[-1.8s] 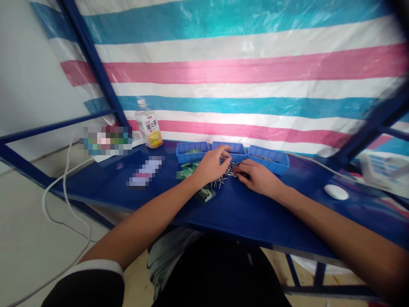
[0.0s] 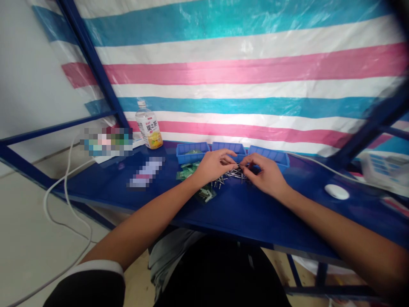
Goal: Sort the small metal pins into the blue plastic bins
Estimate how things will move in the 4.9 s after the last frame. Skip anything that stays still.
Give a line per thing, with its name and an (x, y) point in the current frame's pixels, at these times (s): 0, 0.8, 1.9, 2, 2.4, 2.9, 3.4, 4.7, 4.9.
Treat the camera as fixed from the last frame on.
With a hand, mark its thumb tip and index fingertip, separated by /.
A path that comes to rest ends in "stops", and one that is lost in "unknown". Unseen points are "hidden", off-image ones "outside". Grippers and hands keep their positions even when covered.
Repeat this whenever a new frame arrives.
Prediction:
small metal pin: (240, 165) (243, 166) (236, 165) (237, 167) (246, 154) hidden hidden hidden hidden
right hand: (243, 168)/(241, 166) (244, 170)/(241, 159) (240, 169)/(238, 169) (239, 171)/(238, 173) (245, 157)/(246, 163) (243, 171)/(239, 169) (248, 172)/(241, 171) (242, 165)/(241, 160) (242, 166)/(242, 161)

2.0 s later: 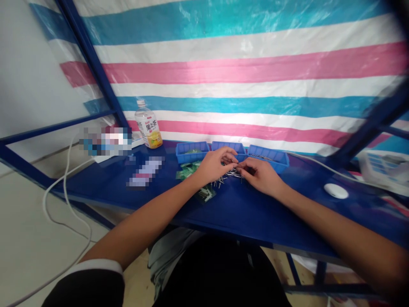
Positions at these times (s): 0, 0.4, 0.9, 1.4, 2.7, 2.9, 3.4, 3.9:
small metal pin: (236, 166) (246, 154) hidden hidden hidden hidden hidden hidden
right hand: (239, 170)/(237, 172) (245, 156)/(246, 162) (243, 171)/(239, 169) (248, 171)/(241, 170) (242, 165)/(241, 160) (241, 165)/(242, 160) (239, 168)/(242, 167) (241, 169)/(242, 159)

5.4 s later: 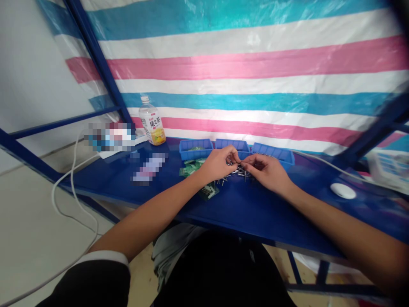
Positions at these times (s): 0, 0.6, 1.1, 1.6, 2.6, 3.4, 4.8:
small metal pin: (240, 163) (248, 152) (247, 150) hidden hidden hidden hidden
small metal pin: hidden hidden hidden hidden (241, 161) (243, 160) (237, 170)
left hand: (237, 165)/(238, 161) (237, 167)/(238, 162) (239, 173)/(240, 168) (237, 163)/(241, 158) (239, 163)/(244, 159) (240, 163)/(247, 159) (231, 166)/(233, 163)
right hand: (242, 165)/(243, 165) (248, 155)/(247, 157) (245, 152)/(248, 160) (243, 174)/(238, 172) (245, 164)/(247, 158) (244, 163)/(246, 161) (244, 175)/(240, 171)

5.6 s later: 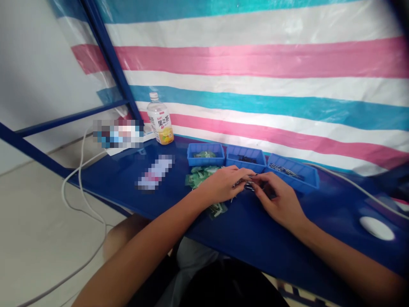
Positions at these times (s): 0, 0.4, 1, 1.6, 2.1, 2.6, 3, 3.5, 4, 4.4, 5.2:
small metal pin: (252, 181) (252, 181) (252, 179) (259, 179) (258, 181) (253, 180) (268, 165) hidden hidden hidden hidden
left hand: (244, 184)/(254, 177) (249, 181)/(254, 169) (247, 182)/(253, 171) (250, 179)/(256, 167) (254, 183)/(262, 177) (252, 185)/(251, 178) (249, 178)/(255, 160) (244, 172)/(251, 159) (246, 176)/(253, 163) (248, 179)/(256, 167) (252, 184)/(266, 177)
right hand: (254, 187)/(252, 180) (254, 186)/(252, 184) (258, 184)/(256, 180) (260, 184)/(259, 171) (258, 186)/(258, 182) (257, 184)/(254, 182) (268, 172)/(266, 176) (260, 180)/(261, 181) (253, 191)/(246, 188) (257, 189)/(253, 189) (261, 181)/(264, 178)

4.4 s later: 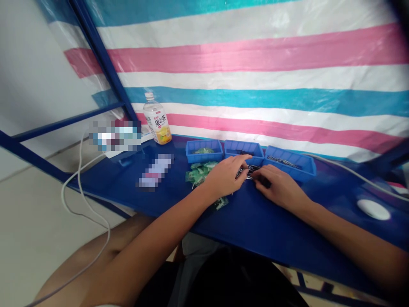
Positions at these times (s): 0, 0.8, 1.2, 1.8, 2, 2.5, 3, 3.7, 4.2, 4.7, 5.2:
left hand: (247, 171)/(254, 159) (251, 175)/(264, 167) (254, 169)/(263, 164) (249, 172)/(253, 171) (250, 173)/(252, 170) (251, 171)/(253, 156) (247, 169)/(250, 160) (247, 170)/(251, 161) (248, 171)/(251, 162) (249, 173)/(255, 167) (248, 172)/(256, 169)
right hand: (256, 180)/(253, 180) (260, 171)/(262, 169) (257, 175)/(257, 170) (259, 174)/(254, 168) (257, 174)/(254, 174) (256, 173)/(252, 174) (259, 168)/(259, 175) (258, 177)/(253, 174) (257, 178)/(252, 176) (260, 174)/(256, 172) (258, 177)/(254, 176)

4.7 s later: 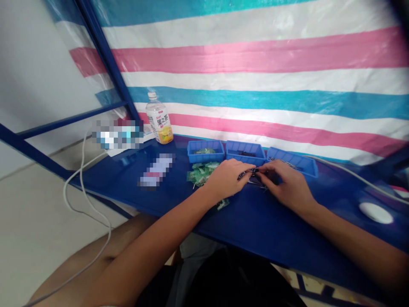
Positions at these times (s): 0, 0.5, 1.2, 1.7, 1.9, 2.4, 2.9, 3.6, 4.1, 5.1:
left hand: (250, 174)/(256, 168) (249, 173)/(258, 170) (248, 176)/(252, 176) (250, 177)/(258, 169) (249, 176)/(261, 165) (252, 173)/(258, 159) (253, 172)/(260, 166) (245, 168)/(252, 163) (248, 171)/(253, 167) (255, 171)/(257, 172)
right hand: (261, 175)/(258, 173) (260, 178)/(255, 177) (257, 178)/(255, 175) (258, 181)/(257, 177) (258, 181)/(259, 177) (259, 177)/(256, 174) (259, 177)/(254, 171) (253, 185)/(246, 180) (260, 182)/(250, 177) (262, 172)/(265, 167)

